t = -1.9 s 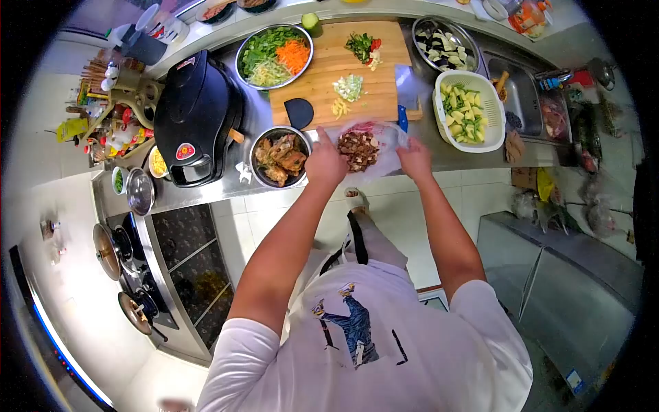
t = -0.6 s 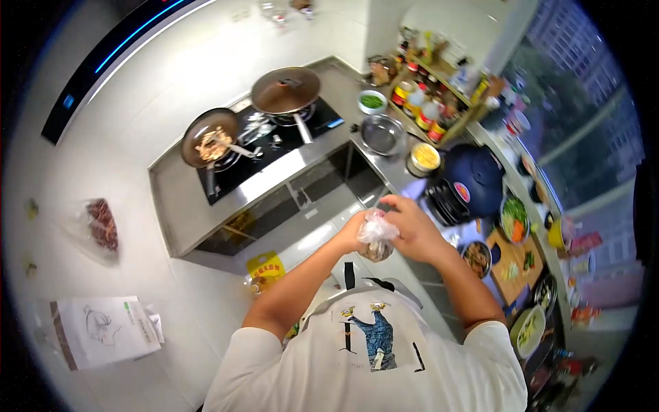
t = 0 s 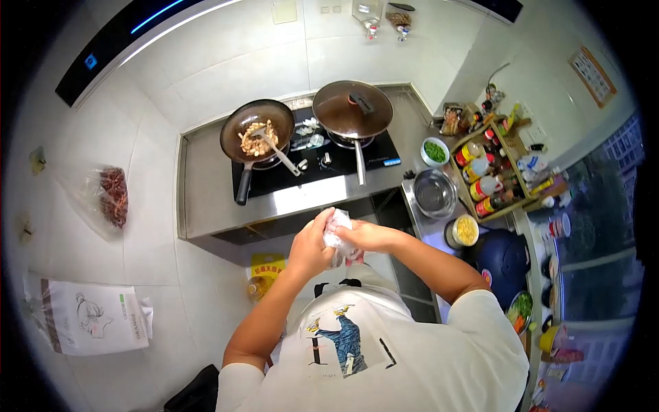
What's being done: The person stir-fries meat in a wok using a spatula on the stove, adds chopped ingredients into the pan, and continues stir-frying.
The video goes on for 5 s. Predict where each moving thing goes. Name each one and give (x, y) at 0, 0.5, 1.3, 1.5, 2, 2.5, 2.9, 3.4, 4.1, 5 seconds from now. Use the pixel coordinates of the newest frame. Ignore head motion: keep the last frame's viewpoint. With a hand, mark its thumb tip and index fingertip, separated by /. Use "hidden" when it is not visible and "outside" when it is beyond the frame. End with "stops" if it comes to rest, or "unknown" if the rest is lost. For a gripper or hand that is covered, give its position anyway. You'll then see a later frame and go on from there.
clear plastic bag of dried spices: (341, 236) (381, 34) hidden hidden hidden hidden hidden hidden hidden hidden
left hand: (330, 243)/(332, 210) (349, 146)/(336, 125) (310, 264)/(301, 265) (311, 255)/(302, 257) (315, 253)/(308, 257) (316, 249)/(307, 251) (313, 253)/(305, 256) (311, 258)/(305, 260) (309, 258)/(303, 261) (303, 267)/(299, 270)
right hand: (336, 228)/(335, 234) (387, 24)/(379, 29) outside outside outside/(369, 2) (356, 0)/(368, 5) outside outside (363, 0)/(373, 4) (358, 4)/(370, 4)

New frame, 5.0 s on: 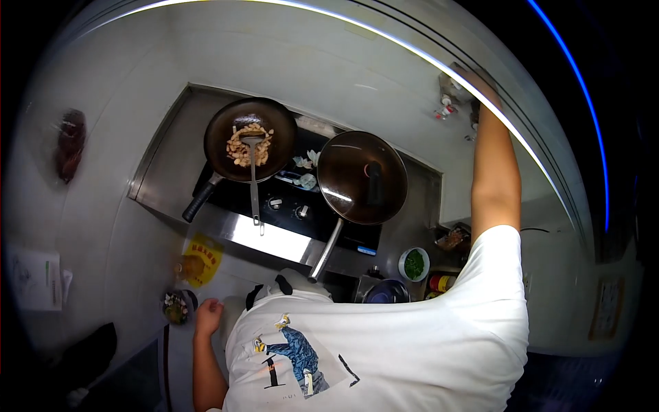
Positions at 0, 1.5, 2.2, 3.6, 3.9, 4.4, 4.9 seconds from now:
left hand: (221, 304)/(216, 302) (180, 242)/(178, 247) (211, 325)/(212, 328) (212, 333)/(214, 336) (214, 331)/(216, 335) (213, 330)/(215, 333) (207, 331)/(210, 334)
right hand: (454, 70)/(467, 77) (374, 183)/(371, 183) (497, 95)/(496, 96) (495, 105)/(493, 107) (497, 103)/(497, 105) (494, 91)/(492, 94) (491, 95)/(490, 98)

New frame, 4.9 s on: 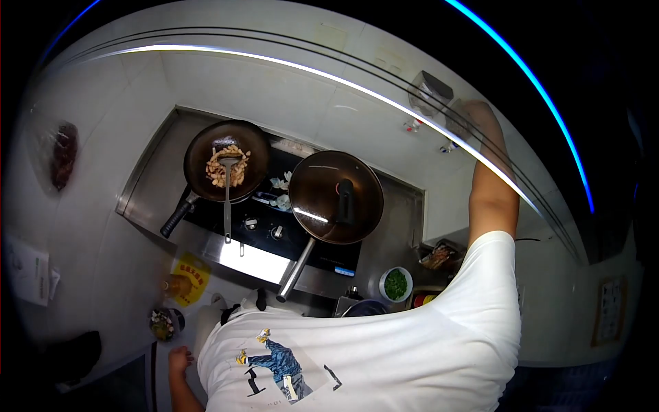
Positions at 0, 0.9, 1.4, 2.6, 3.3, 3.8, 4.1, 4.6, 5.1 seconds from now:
left hand: (184, 346)/(188, 349) (190, 339)/(193, 341) (197, 359)/(199, 363) (197, 347)/(199, 350) (197, 352)/(199, 354) (199, 356)/(202, 360) (197, 355)/(201, 357) (198, 353)/(201, 355) (193, 348)/(196, 352)
right hand: (465, 101)/(465, 105) (262, 162)/(265, 164) (403, 85)/(404, 89) (452, 96)/(454, 113) (455, 108)/(459, 114) (457, 109)/(458, 110) (460, 115)/(458, 112) (469, 113)/(467, 113) (460, 91)/(457, 89)

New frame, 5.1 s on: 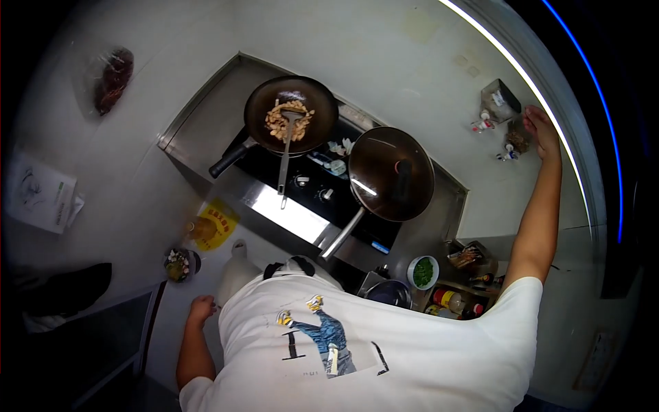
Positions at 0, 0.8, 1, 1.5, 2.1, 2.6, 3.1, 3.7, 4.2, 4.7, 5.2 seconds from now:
left hand: (212, 295)/(213, 299) (159, 278)/(159, 285) (160, 269)/(161, 275) (187, 225)/(185, 229) (213, 250)/(208, 252) (200, 233)/(196, 234) (168, 226)/(168, 229) (197, 231)/(194, 232) (202, 240)/(197, 242) (188, 226)/(186, 229) (175, 235)/(174, 235)
right hand: (528, 110)/(526, 107) (318, 107)/(321, 109) (322, 106)/(327, 107) (462, 213)/(455, 213) (416, 213)/(418, 213) (435, 224)/(431, 224) (342, 120)/(339, 119) (403, 221)/(404, 217) (405, 212)/(406, 209) (356, 158)/(360, 158) (285, 237)/(287, 237)

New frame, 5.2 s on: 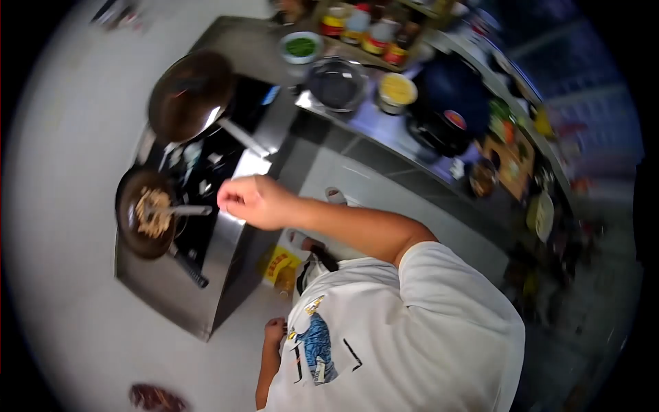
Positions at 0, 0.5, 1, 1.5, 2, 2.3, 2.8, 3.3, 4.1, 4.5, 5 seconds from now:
black half-round container lid: hidden (505, 156) (490, 162) (423, 167) (258, 246) hidden hidden hidden outside stops
metal spatula: (175, 209) (175, 209) (175, 209) (175, 209) (175, 209) (175, 209) (175, 209) (175, 209) (175, 209) (144, 214) (147, 228)
left hand: (282, 317)/(283, 318) (316, 269)/(314, 272) (364, 240)/(360, 244) (422, 183)/(410, 160) (247, 251)/(243, 238) (211, 236)/(185, 229) (322, 286)/(323, 284) (342, 276)/(347, 274) (232, 311)/(238, 307) (185, 272)/(195, 267) (186, 268)/(195, 264)
right hand: (224, 208)/(226, 205) (495, 158)/(496, 159) (491, 162)/(493, 166) (427, 174)/(431, 167) (261, 243)/(255, 238) (156, 133)/(147, 125) unknown

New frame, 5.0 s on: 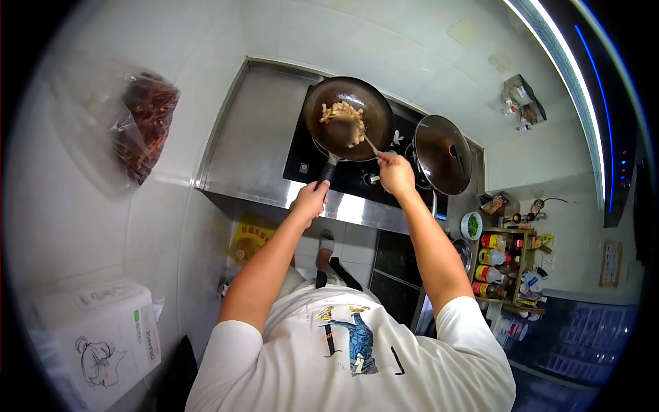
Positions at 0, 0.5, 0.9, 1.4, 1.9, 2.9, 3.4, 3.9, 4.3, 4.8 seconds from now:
metal spatula: (364, 139) (364, 140) (372, 152) (369, 112) (385, 138) (382, 143) (370, 127) (377, 157) (401, 117) (376, 115)
right hand: (381, 158)/(379, 154) (383, 161)/(380, 155) (397, 175)/(394, 171) (379, 129)/(377, 127) (414, 158)/(410, 153) (408, 167)/(406, 162) (378, 137)/(377, 134) (404, 178)/(401, 175) (421, 138)/(414, 136) (387, 123)/(385, 123)

